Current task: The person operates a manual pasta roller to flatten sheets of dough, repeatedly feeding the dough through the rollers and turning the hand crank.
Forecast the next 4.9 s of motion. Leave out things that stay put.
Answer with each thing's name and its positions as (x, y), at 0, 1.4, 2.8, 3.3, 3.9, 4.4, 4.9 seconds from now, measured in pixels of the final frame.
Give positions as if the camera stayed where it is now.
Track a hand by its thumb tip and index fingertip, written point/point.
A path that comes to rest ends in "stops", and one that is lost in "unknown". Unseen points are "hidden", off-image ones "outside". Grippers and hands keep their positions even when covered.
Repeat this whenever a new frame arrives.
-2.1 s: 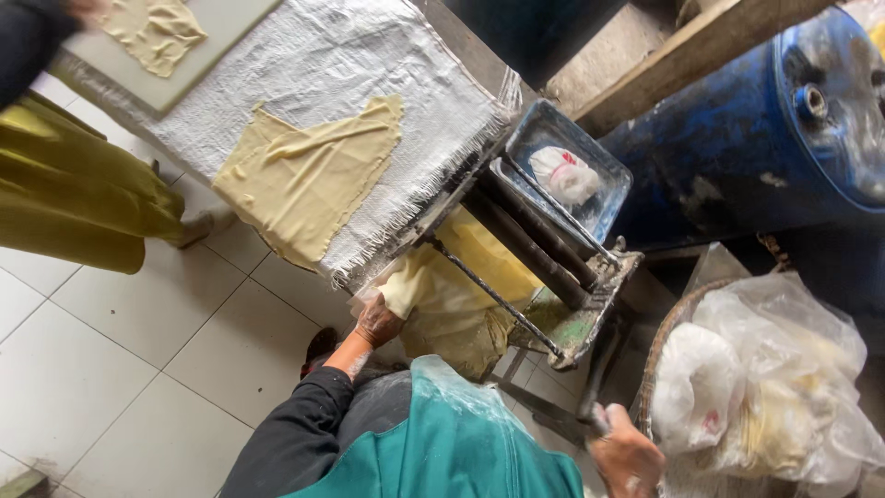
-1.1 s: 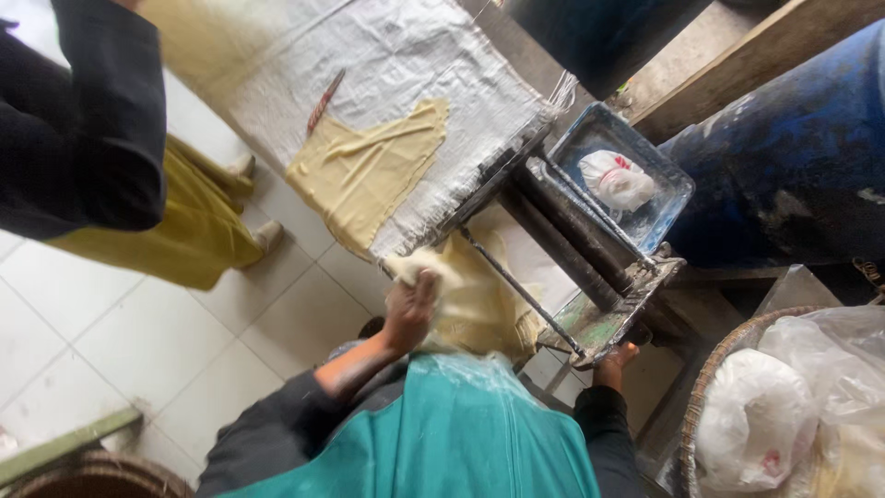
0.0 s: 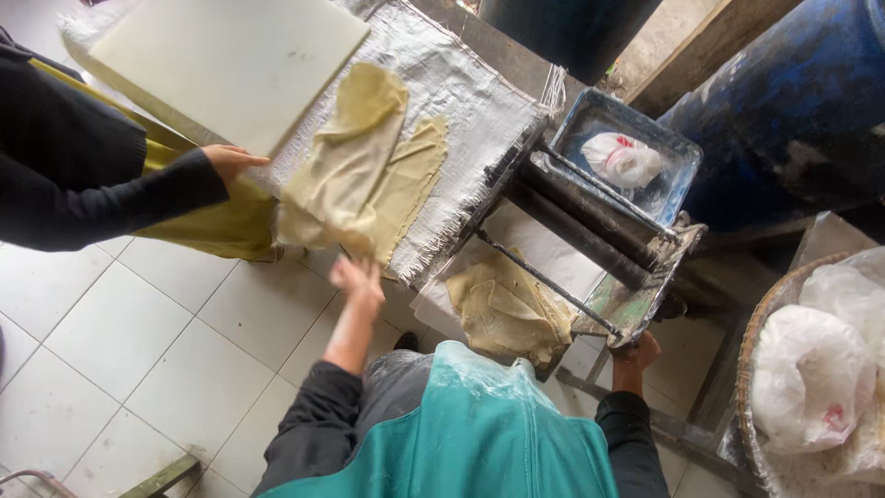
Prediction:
metal hand crank of the pasta roller: (666, 310) (661, 308) (638, 298) (636, 304) (657, 314) (685, 327) (685, 327)
thick yellow dough sheet: (503, 311) (535, 315) (588, 345) (630, 203) (656, 247) (629, 267) (623, 231)
left hand: (339, 251)/(336, 250) (525, 274)/(522, 271) (589, 321)/(613, 324) (658, 168)/(660, 164) (640, 203)/(648, 197) (637, 258)/(645, 211) (645, 217)/(645, 206)
right hand: (615, 316)/(622, 322) (629, 328)/(629, 342) (636, 321)/(632, 332) (622, 325)/(636, 329) (695, 274)/(698, 242) (655, 254)/(657, 232) (675, 240)/(681, 232)

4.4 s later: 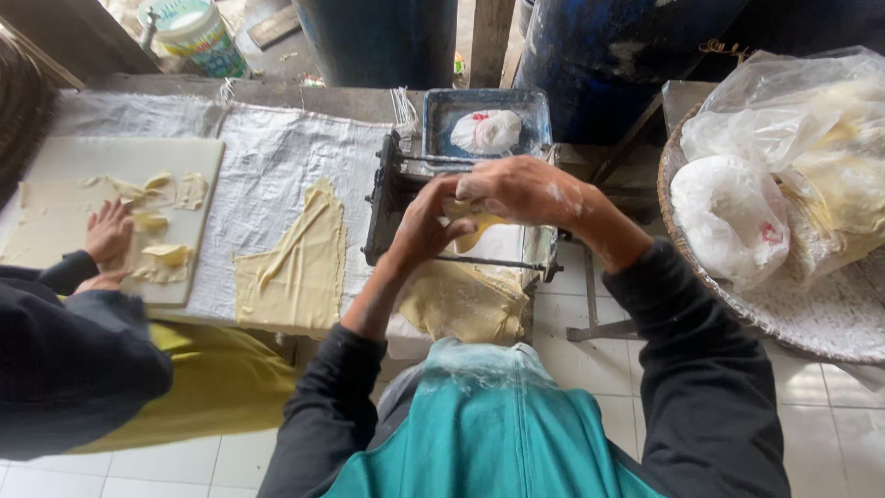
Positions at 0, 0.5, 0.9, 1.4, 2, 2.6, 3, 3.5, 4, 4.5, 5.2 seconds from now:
metal hand crank of the pasta roller: (555, 253) (555, 253) (555, 253) (565, 228) (576, 204) (577, 257) (601, 233) (617, 218) (593, 198) (582, 258) (616, 193)
thick yellow dough sheet: (473, 225) (475, 200) (483, 170) (492, 181) (488, 173) (472, 162) (474, 194) (474, 194) (474, 194) (479, 194) (475, 222)
left hand: (468, 216)/(450, 179) (477, 181)/(472, 172) (481, 140)/(481, 134) (498, 158)/(491, 148) (491, 153)/(481, 149) (483, 131)/(481, 116) (445, 288)/(461, 303) (429, 217)/(449, 207) (439, 221)/(448, 208) (429, 240)/(448, 224) (434, 270)/(446, 270)
right hand: (476, 205)/(467, 189) (508, 184)/(509, 176) (510, 156)/(518, 146) (507, 160)/(512, 147) (601, 163)/(609, 153) (592, 275)/(615, 294) (636, 202)/(663, 224) (638, 185)/(671, 200) (610, 147)/(633, 146) (579, 289)/(582, 285) (619, 166)/(636, 161)

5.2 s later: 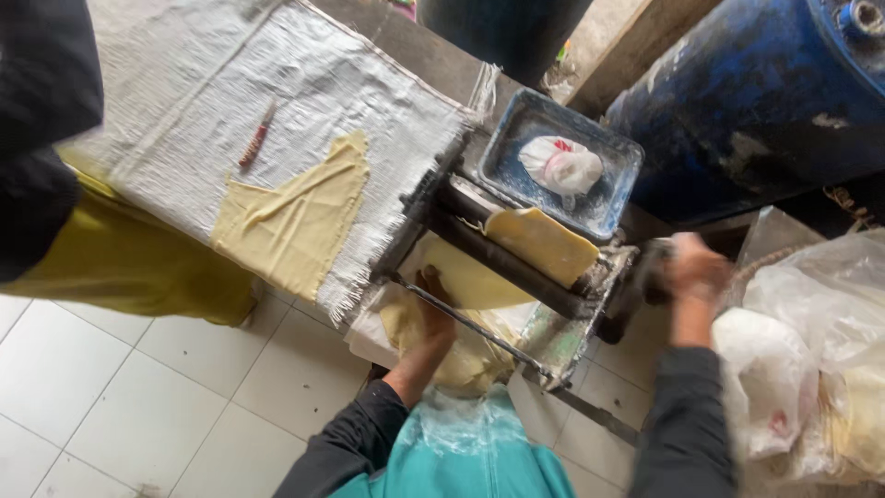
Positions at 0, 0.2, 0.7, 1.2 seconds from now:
metal hand crank of the pasta roller: (642, 277) (594, 313) (662, 296) (592, 373)
thick yellow dough sheet: (505, 260) (483, 257) (462, 273) (432, 300)
left hand: (431, 271)/(441, 272) (411, 275)/(421, 273) (391, 296)/(400, 308) (363, 317)/(371, 324)
right hand: (661, 255)/(679, 258) (558, 335)/(571, 329) (700, 261)/(725, 274) (598, 446)/(596, 416)

